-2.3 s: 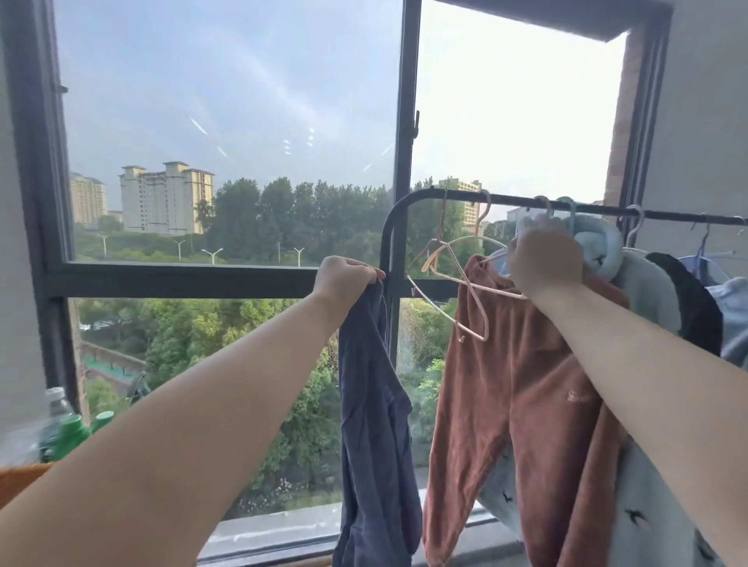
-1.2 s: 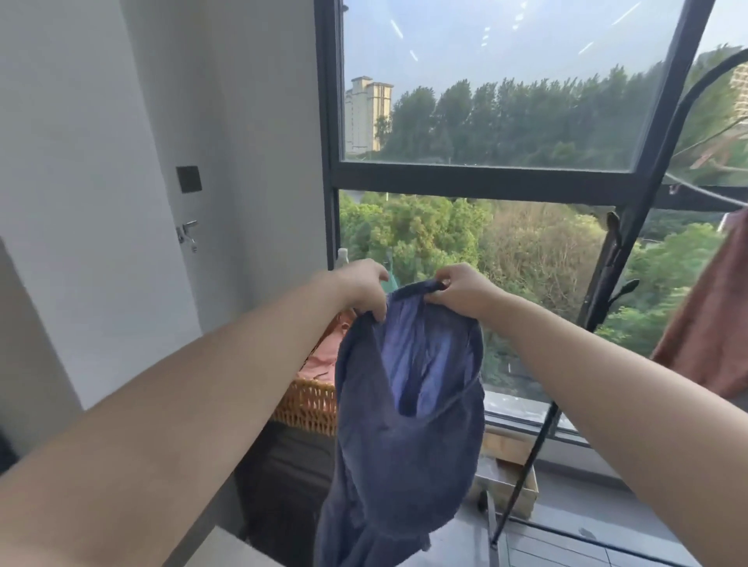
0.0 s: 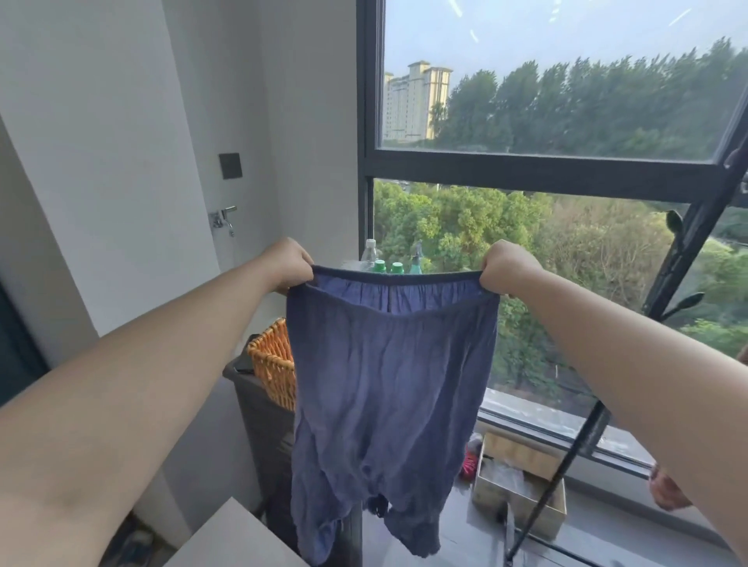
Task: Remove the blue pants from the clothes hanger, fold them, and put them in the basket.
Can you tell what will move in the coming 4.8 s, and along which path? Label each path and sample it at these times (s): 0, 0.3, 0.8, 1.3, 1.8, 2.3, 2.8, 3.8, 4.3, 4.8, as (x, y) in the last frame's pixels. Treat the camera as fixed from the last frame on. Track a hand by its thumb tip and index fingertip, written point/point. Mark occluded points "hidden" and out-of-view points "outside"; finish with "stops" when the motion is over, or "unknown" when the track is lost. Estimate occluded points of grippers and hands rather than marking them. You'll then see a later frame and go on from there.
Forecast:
blue pants: (388, 397) (407, 398) (427, 396) (430, 405) (448, 388) (446, 394) (444, 398) (350, 384) (169, 439) (117, 386)
left hand: (301, 280)/(317, 283) (331, 292)/(342, 291) (371, 269)/(369, 280) (362, 283)/(362, 288) (430, 270)/(424, 273) (447, 281)/(455, 282) (471, 275)/(451, 290) (299, 283)/(306, 282) (122, 304)/(136, 300) (82, 253)/(73, 262)
right hand: (499, 279)/(494, 281) (501, 278)/(495, 277) (497, 278)/(503, 287) (506, 285)/(501, 288) (478, 259)/(472, 274) (478, 277)/(457, 281) (481, 260)/(459, 278) (346, 270)/(341, 275) (185, 256)/(187, 269) (160, 234)/(159, 241)

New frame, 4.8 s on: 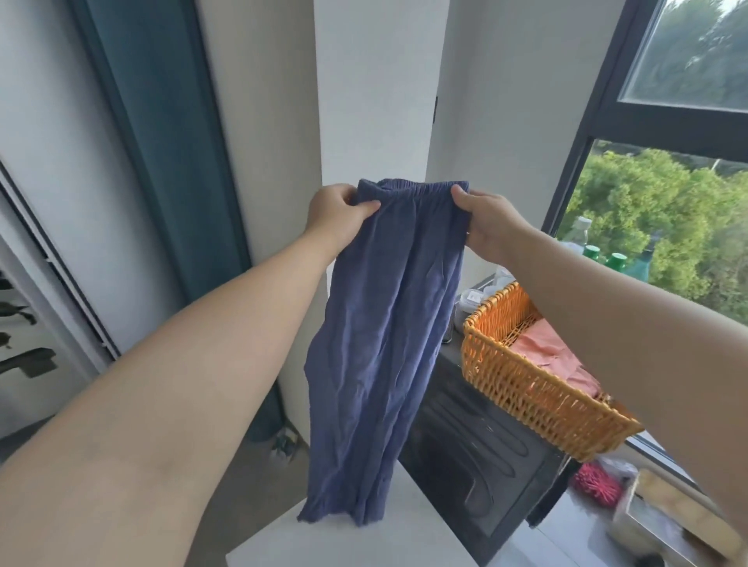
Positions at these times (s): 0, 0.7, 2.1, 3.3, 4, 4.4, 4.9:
blue pants: (383, 345) (396, 376) (400, 475) outside (391, 555) (388, 544) (387, 561)
left hand: (375, 203)/(367, 211) (377, 295)/(377, 285) (393, 375)/(396, 384) outside (374, 550)/(368, 514) outside/(377, 536) outside/(378, 554)
right hand: (446, 191)/(438, 198) (450, 269)/(439, 278) (452, 362)/(442, 366) outside (414, 532)/(417, 504) (404, 564)/(403, 531) outside

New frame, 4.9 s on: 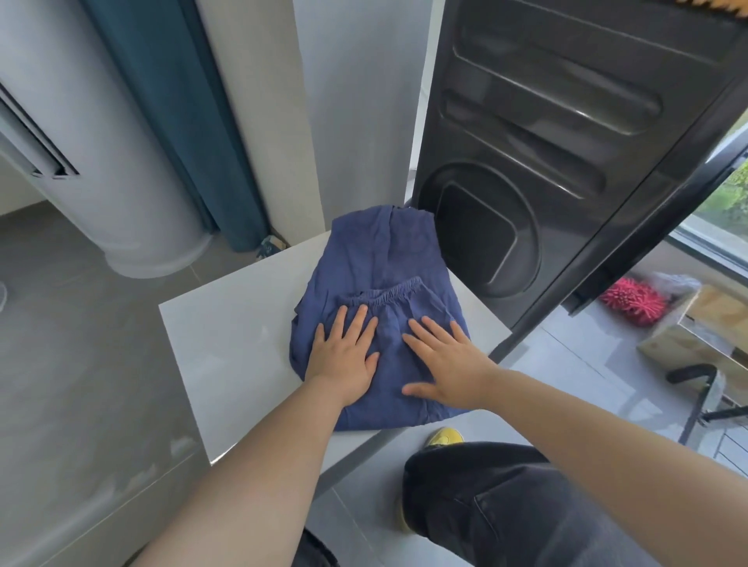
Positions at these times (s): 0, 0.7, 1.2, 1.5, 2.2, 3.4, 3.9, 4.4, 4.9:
blue pants: (383, 313) (386, 320) (392, 309) (391, 327) (417, 365) (400, 318) (398, 318) (379, 373) (366, 321)
left hand: (376, 346)/(372, 311) (407, 437)/(394, 358) (377, 386)/(368, 401) (377, 385)/(364, 384) (356, 371)/(380, 368) (370, 398)/(393, 338) (352, 356)/(359, 364) (331, 395)/(335, 385) (291, 270)/(308, 266)
right hand: (402, 386)/(402, 326) (450, 407)/(437, 381) (427, 362)/(441, 358) (473, 364)/(455, 361) (488, 367)/(477, 358) (449, 365)/(434, 340) (468, 357)/(442, 338) (460, 361)/(452, 366) (413, 245)/(405, 247)

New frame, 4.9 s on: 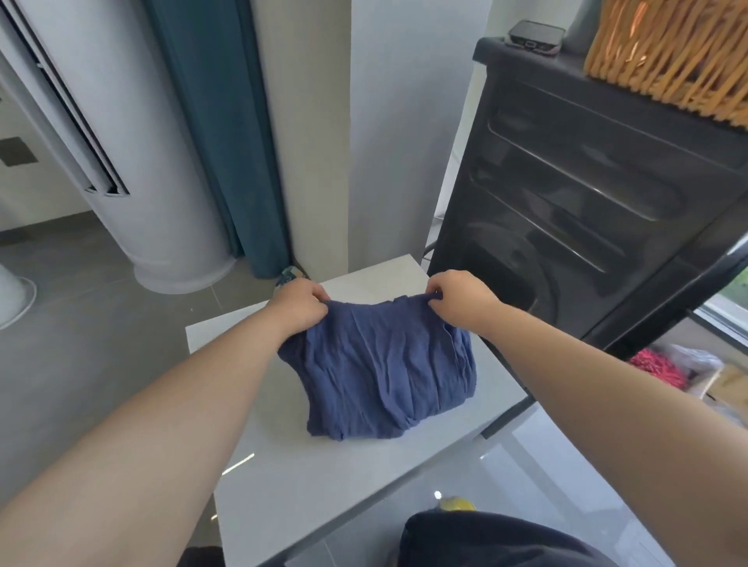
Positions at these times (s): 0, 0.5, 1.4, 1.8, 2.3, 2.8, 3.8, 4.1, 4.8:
blue pants: (383, 366) (371, 354) (375, 339) (373, 341) (389, 359) (413, 271) hidden outside outside
left hand: (318, 308)/(334, 305) (370, 340)/(366, 304) (361, 331)/(346, 301) (351, 319)/(341, 292) (373, 335)/(342, 331) (393, 237)/(396, 254) outside outside outside
right hand: (436, 297)/(428, 297) (387, 337)/(386, 307) (412, 339)/(417, 357) (399, 343)/(415, 358) (418, 348)/(433, 370) (443, 270)/(442, 277) outside outside outside

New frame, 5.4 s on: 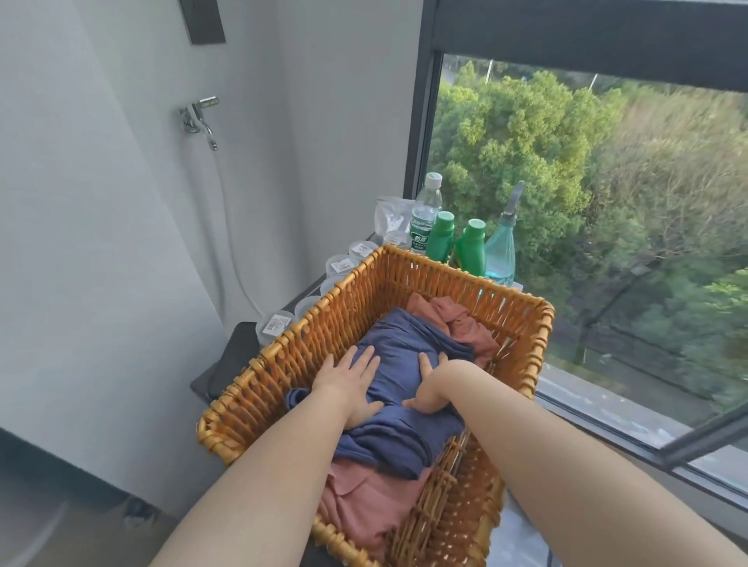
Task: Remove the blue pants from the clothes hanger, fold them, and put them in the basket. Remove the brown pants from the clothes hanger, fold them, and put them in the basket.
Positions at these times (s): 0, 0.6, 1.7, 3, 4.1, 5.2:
blue pants: (395, 392) (407, 428) stops
left hand: (383, 397)/(376, 351) (392, 394)/(381, 345) outside unknown
right hand: (402, 402)/(422, 348) (452, 378)/(454, 339) unknown

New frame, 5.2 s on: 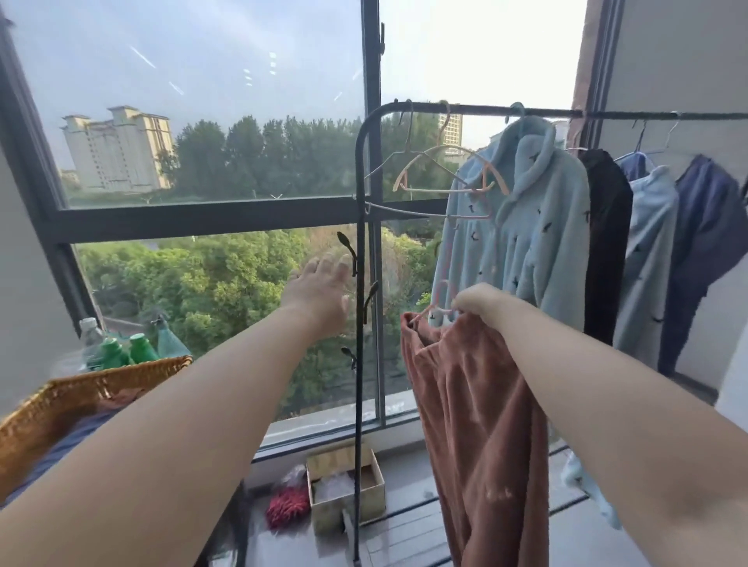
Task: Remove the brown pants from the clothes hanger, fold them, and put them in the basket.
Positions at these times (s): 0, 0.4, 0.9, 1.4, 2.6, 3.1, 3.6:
brown pants: (482, 438) (396, 430) (354, 395) (374, 367) (296, 297) (317, 295) (320, 303)
pink plastic hanger with ring neck: (442, 311) (351, 298) (379, 250) (428, 179) (397, 150) (391, 162) (398, 162)
left hand: (347, 293)/(345, 249) (290, 350)/(273, 302) (259, 246)/(269, 269) (286, 241)/(281, 259) (279, 153)/(274, 169) (294, 151)/(289, 163) (298, 148)/(294, 158)
right hand: (457, 301)/(461, 309) (375, 298)/(407, 308) (399, 252)/(418, 272) (444, 182)/(437, 202) (405, 131)/(409, 130) (411, 155)/(416, 150) (415, 146)/(416, 143)

